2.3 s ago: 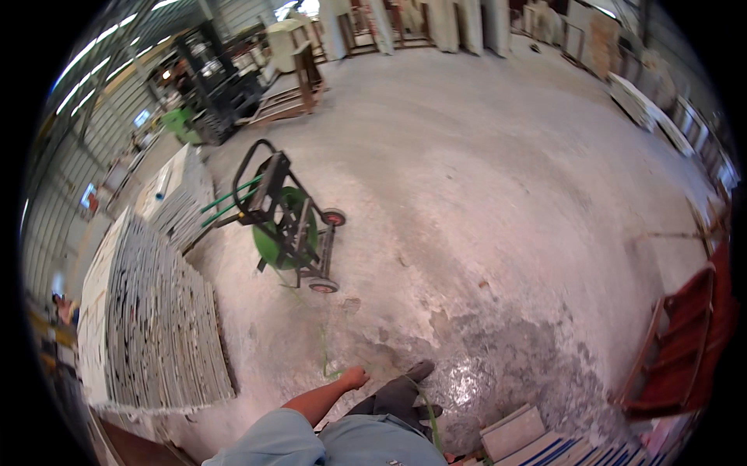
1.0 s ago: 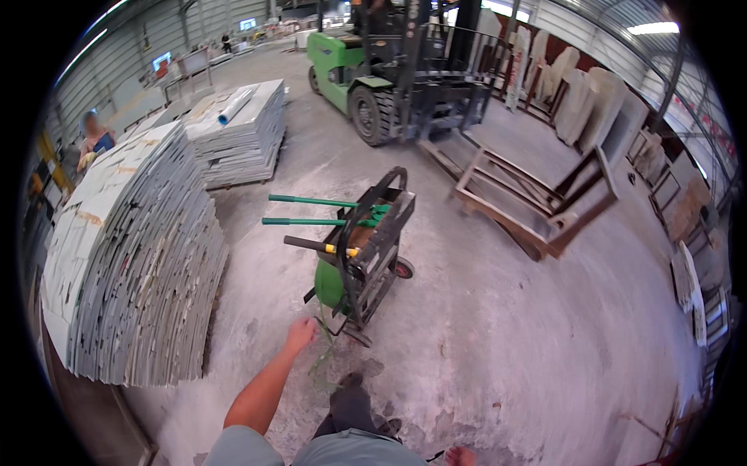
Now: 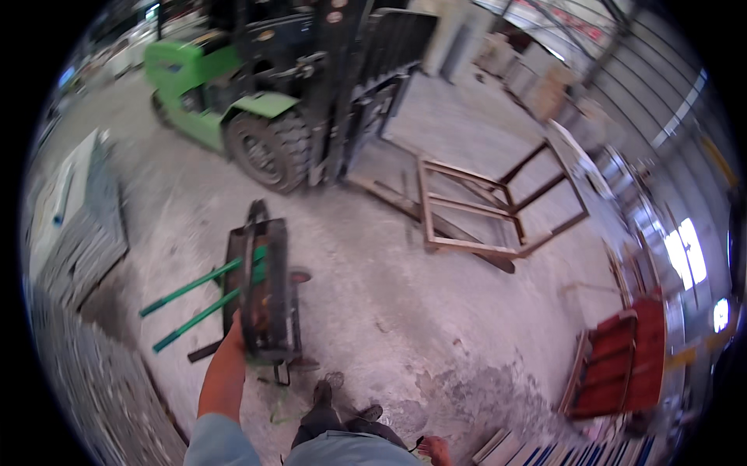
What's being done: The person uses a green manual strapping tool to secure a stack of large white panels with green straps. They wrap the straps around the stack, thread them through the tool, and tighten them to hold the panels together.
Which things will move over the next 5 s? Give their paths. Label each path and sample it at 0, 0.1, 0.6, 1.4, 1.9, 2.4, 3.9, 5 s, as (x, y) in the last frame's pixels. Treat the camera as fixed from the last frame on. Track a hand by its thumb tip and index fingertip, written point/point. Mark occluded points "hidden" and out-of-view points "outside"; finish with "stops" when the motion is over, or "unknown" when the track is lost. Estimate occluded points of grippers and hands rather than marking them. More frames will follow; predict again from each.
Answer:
small metal strap seal: hidden hidden hidden hidden (351, 392) outside outside outside
left hand: (266, 310)/(260, 306) (273, 308)/(267, 304) (227, 282)/(224, 275) (198, 308)/(194, 307) (360, 385)/(364, 386) (479, 462)/outside outside outside
right hand: (427, 438)/(422, 439) (428, 437)/(423, 438) (379, 437)/(375, 438) (347, 422)/(340, 422) (371, 417)/(370, 413) outside/(468, 463) unknown

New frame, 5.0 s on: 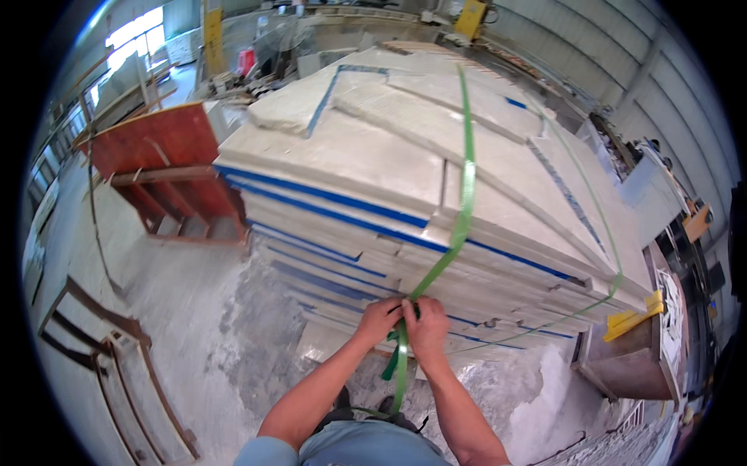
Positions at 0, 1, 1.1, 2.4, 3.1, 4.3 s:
green plastic strap: (430, 277) (381, 259) (383, 257) (408, 262) stops
left hand: (403, 309)/(404, 302) (382, 305)/(383, 303) (383, 305)/(385, 304) (305, 445)/(310, 446) outside unknown
right hand: (406, 304)/(416, 302) (388, 300)/(397, 297) (389, 300)/(398, 298) (416, 395)/(416, 396) (406, 426)/(407, 423) outside

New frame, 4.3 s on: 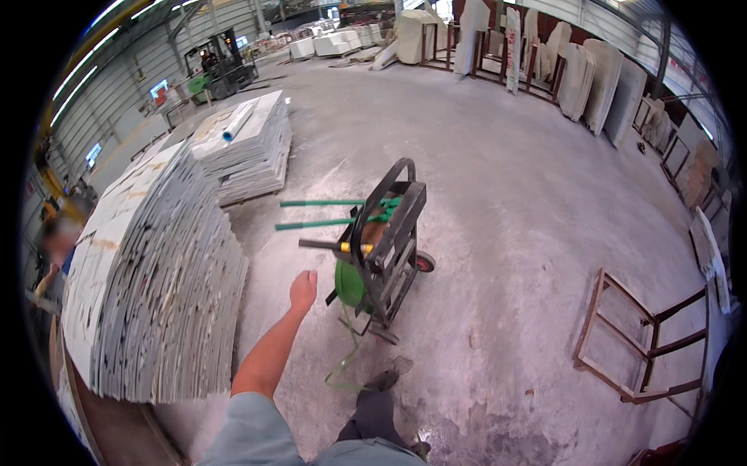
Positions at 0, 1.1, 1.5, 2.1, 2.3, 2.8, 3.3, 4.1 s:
green long-handled strap crimper: (338, 213) (305, 198) (258, 173) (389, 299) (455, 327) (566, 360) (596, 452) outside
left hand: (314, 273)/(312, 280) (291, 203)/(283, 204) (249, 188)/(242, 205) (392, 314)/(373, 323) (446, 340)/(429, 349) (548, 366)/(538, 368) (598, 433)/(593, 429) (619, 443)/(624, 435)
right hand: outside (388, 461)/(381, 461) (407, 459)/(400, 458) outside outside outside (584, 439)/(578, 442) outside

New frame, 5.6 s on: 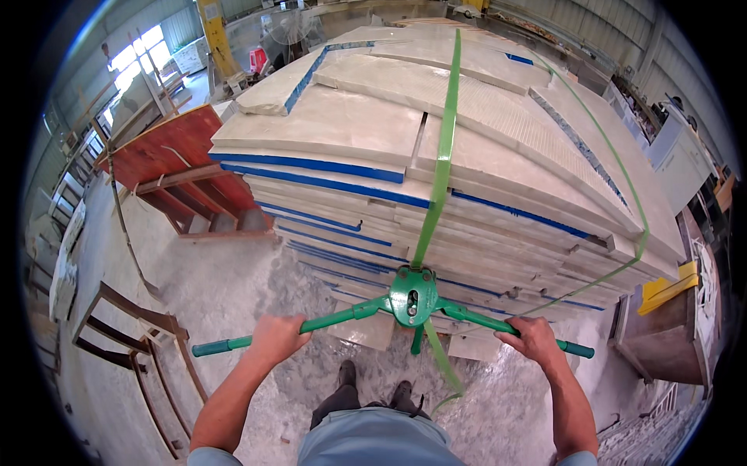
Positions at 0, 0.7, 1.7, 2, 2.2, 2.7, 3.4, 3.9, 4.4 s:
green long-handled strap crimper: (412, 305) (415, 298) (413, 311) (413, 317) (410, 322) (397, 341) (384, 332) (359, 330) (396, 309)
left hand: (309, 331)/(298, 330) (317, 341)/(306, 340) (270, 371)/(250, 370) (269, 366)/(251, 367) (282, 389)/(265, 391) (257, 375)/(245, 370) (241, 370)/(232, 369) (276, 401)/(268, 403) (265, 379)/(258, 381)
right hand: (500, 336)/(509, 327) (502, 346)/(509, 341) (518, 392)/(514, 389) (541, 427)/(540, 424) (510, 443)/(526, 447) outside outside (293, 434)/(302, 446) (428, 452)/(437, 458)

